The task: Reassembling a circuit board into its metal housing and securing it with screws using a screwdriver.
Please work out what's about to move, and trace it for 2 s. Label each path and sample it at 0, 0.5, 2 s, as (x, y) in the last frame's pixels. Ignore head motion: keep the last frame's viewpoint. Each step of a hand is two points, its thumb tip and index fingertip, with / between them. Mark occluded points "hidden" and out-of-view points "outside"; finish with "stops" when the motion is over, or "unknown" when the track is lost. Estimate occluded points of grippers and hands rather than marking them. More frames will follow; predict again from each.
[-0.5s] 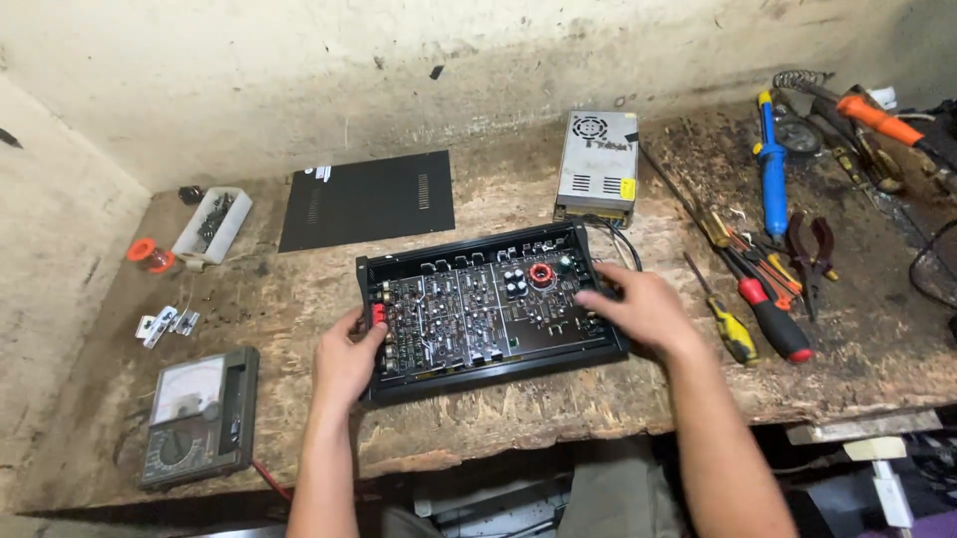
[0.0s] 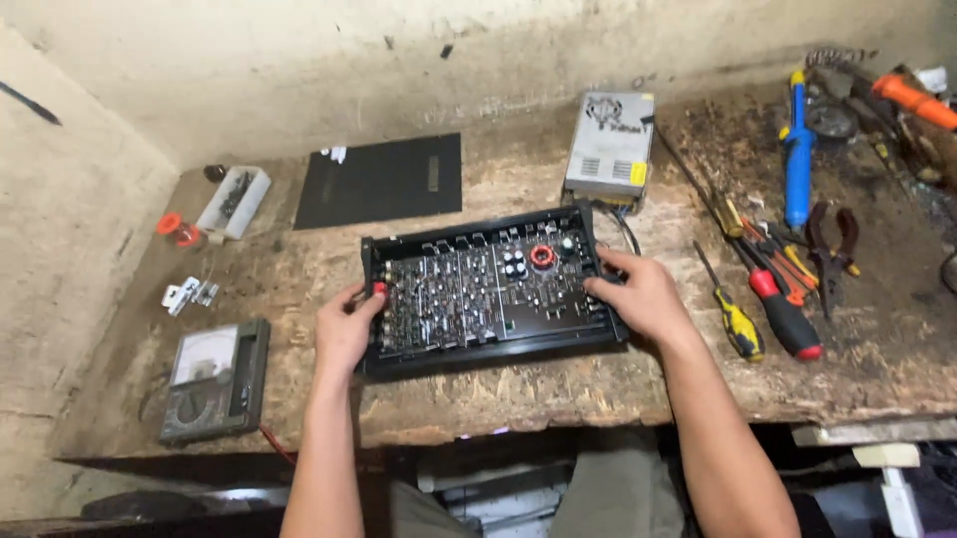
circuit board with black end panels: (487, 293) (487, 281) (473, 248)
left hand: (385, 291)/(371, 280) (381, 290)/(367, 277) (348, 268)/(338, 255)
right hand: (588, 281)/(597, 248) (591, 277)/(597, 247) (602, 246)/(609, 197)

